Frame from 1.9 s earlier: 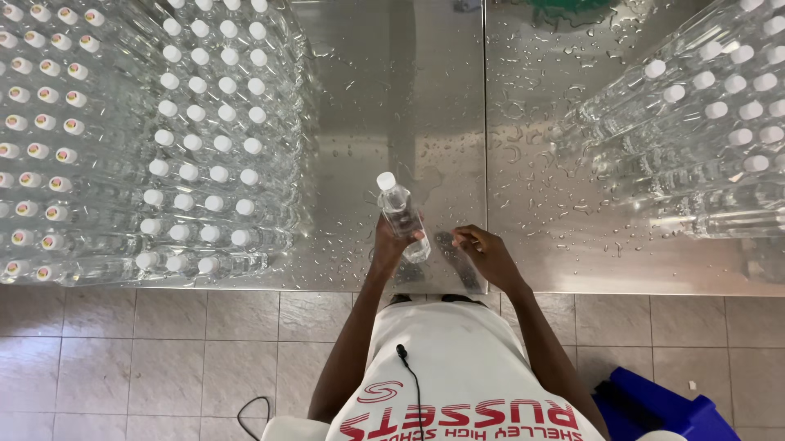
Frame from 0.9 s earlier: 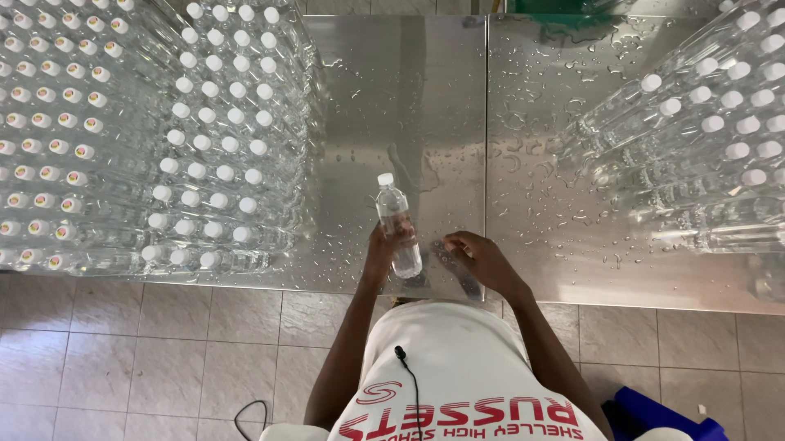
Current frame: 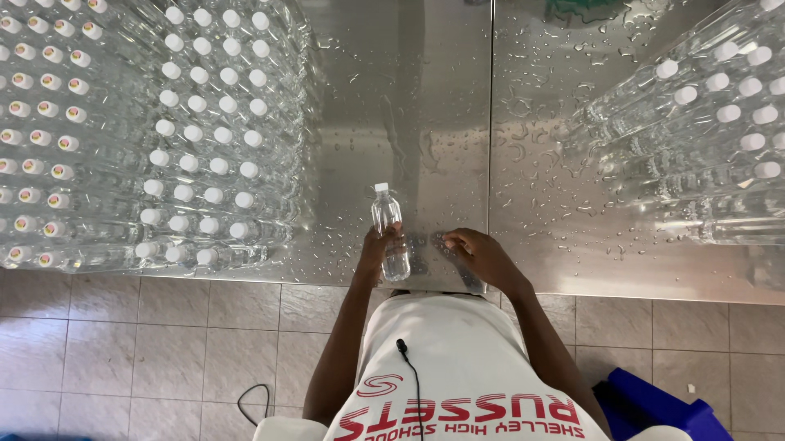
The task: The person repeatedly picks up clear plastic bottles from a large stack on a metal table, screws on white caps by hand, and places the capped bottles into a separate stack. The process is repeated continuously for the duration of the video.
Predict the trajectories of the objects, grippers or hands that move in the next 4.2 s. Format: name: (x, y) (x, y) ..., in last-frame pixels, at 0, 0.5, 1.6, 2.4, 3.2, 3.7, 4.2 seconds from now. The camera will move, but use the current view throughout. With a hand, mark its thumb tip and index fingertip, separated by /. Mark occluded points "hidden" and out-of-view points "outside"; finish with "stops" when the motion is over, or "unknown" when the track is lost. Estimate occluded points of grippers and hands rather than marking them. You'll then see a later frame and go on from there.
clear bottle with white cap: (390, 234) (402, 223) (422, 260) (414, 268) (420, 274) (403, 238) (295, 278)
left hand: (399, 227)/(393, 225) (422, 253)/(400, 210) (422, 287)/(418, 245) (410, 305)/(426, 259) (405, 295)/(421, 285) (406, 253)/(393, 222) (310, 262)/(277, 266)
right hand: (451, 244)/(444, 238) (453, 234)/(450, 208) (448, 253)/(461, 250) (440, 271)/(449, 247) (444, 264)/(455, 259) (437, 225)/(447, 251) (460, 208)/(451, 191)

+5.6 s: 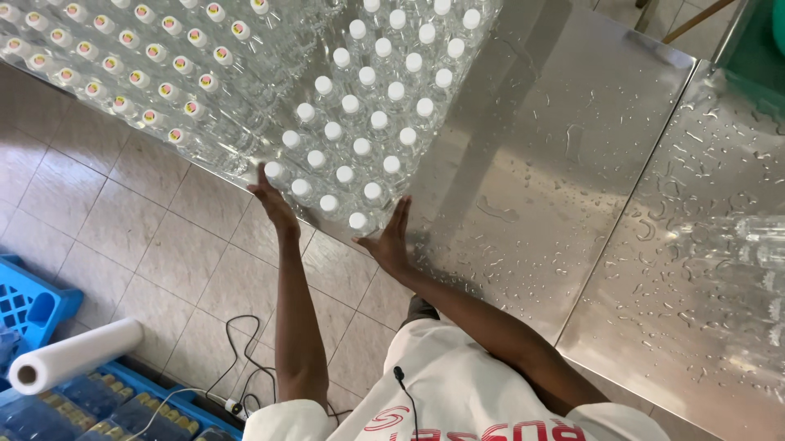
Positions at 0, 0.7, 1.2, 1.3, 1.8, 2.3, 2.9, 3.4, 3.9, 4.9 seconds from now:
clear bottle with white cap: (730, 230) (730, 230) (730, 230) (730, 230) (730, 230) (730, 230) (730, 230) (730, 230) (730, 230) (771, 222)
left hand: (245, 187)/(248, 170) (274, 197)/(271, 187) (314, 224)/(308, 215) (316, 223)/(311, 212) (315, 234)/(312, 219) (321, 232)/(317, 214) (322, 224)/(316, 211) (321, 219)/(310, 213) (340, 234)/(322, 233) (502, 281)/(490, 261)
right hand: (353, 237)/(402, 193) (353, 232)/(400, 186) (458, 121)/(484, 105) (441, 116)/(472, 89) (441, 113)/(457, 93) (435, 138)/(456, 105) (425, 154)/(442, 132) (422, 207)/(429, 182) (534, 293)/(525, 268) outside

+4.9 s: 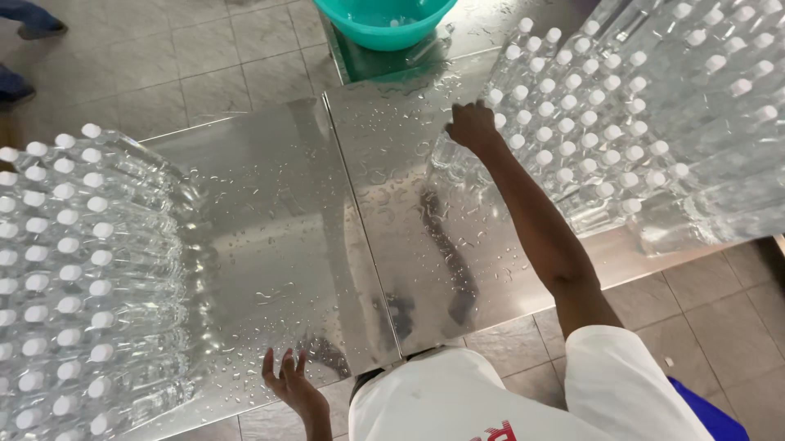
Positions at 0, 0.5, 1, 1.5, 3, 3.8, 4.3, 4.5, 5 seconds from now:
clear bottle with white cap: (456, 145) (403, 211) (337, 303) (308, 317) (294, 319) (290, 305) (307, 329) stops
left hand: (286, 359)/(270, 351) (355, 315)/(330, 296) (328, 321)/(333, 308) (283, 315)/(300, 317) (274, 335)/(281, 317) (281, 326)/(279, 312) (286, 332)/(302, 336) (286, 331)/(302, 333) (287, 330)/(296, 331)
right hand: (449, 123)/(458, 115) (402, 199)/(402, 180) (300, 269)/(299, 255) (362, 297)/(358, 285) (367, 312)/(357, 299) (352, 326)/(342, 310) (360, 330)/(355, 316) stops

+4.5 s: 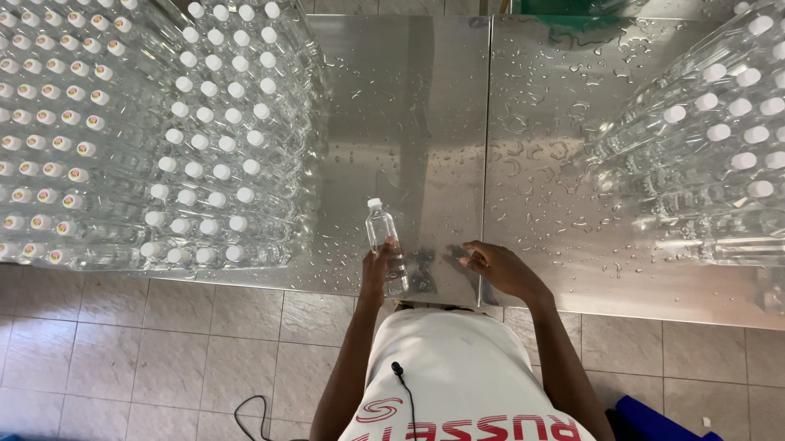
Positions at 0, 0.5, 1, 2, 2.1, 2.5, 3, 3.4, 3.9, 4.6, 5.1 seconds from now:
clear bottle with white cap: (386, 247) (386, 245) (429, 267) (471, 289) (478, 287) (500, 321) (484, 272) (430, 225) (362, 127) (323, 26) (323, 30)
left hand: (390, 239)/(397, 248) (394, 239)/(395, 244) (434, 295)/(425, 249) (467, 319)/(467, 269) (475, 318)/(477, 272) (490, 352)/(501, 325) (490, 303)/(477, 268) (424, 242)/(421, 208) (375, 184)/(338, 148) (358, 242)/(357, 228) (362, 242)/(361, 229)
right hand: (467, 264)/(461, 249) (465, 262)/(460, 247) (460, 269)/(451, 245) (509, 293)/(515, 271) (515, 288)/(525, 273) (561, 338)/(555, 299) (511, 242)/(538, 263) (471, 204)/(476, 229) (356, 111)/(362, 94) (313, 1)/outside (310, 20)/outside

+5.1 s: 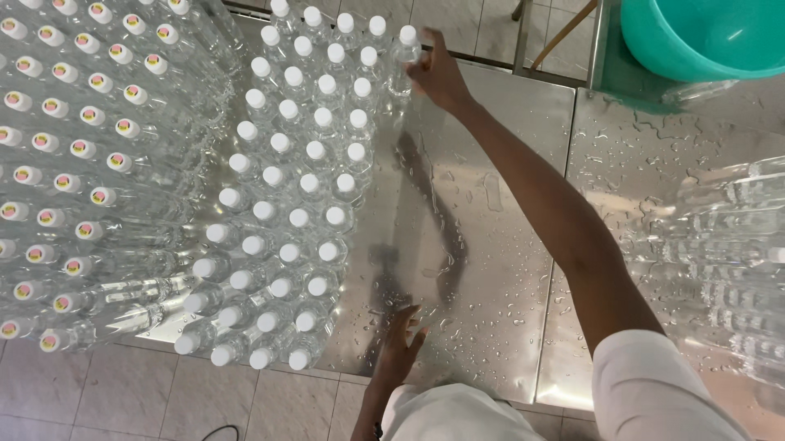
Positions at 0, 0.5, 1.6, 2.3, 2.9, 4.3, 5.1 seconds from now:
clear bottle with white cap: (709, 251) (709, 251) (630, 321) (546, 361) (522, 397) (488, 320) (412, 102)
left hand: (424, 330)/(419, 308) (463, 322)/(463, 307) (639, 398)/(588, 323) (565, 399)/(545, 349) outside/(536, 401) (482, 341)/(475, 304) (432, 338)/(412, 309)
right hand: (404, 71)/(420, 38) (571, 299)/(564, 293) (673, 332)/(679, 308) (601, 381)/(608, 362) (576, 426)/(578, 388) (529, 317)/(536, 332) (410, 88)/(416, 73)

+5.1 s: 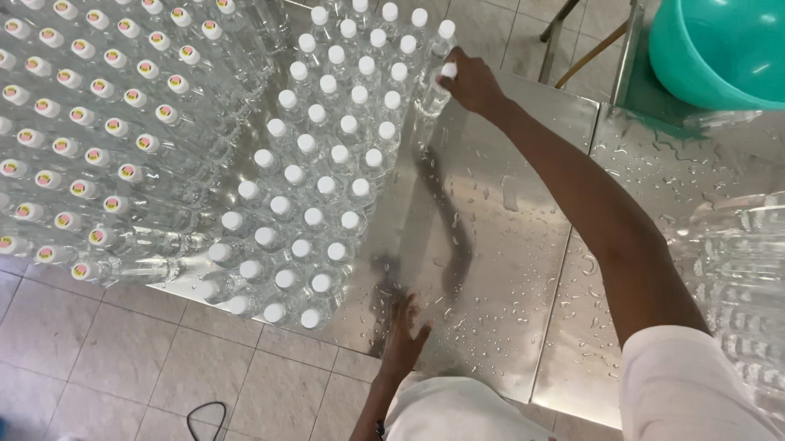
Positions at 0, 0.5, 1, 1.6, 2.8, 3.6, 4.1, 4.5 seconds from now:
clear bottle with white cap: hidden hidden hidden outside (501, 326) (515, 336) (525, 347) outside
left hand: (430, 320)/(413, 292) (430, 313)/(421, 291) (456, 312)/(449, 286) (556, 362)/(545, 329) (473, 309)/(461, 299) (483, 321)/(470, 305) (487, 348)/(468, 292) (511, 388)/(507, 332)
right hand: (437, 78)/(444, 64) (425, 64)/(438, 47) (556, 265)/(558, 253) (759, 344)/outside (566, 326)/(562, 308) (547, 328)/(543, 311) (550, 341)/(547, 313) (574, 376)/(568, 346)

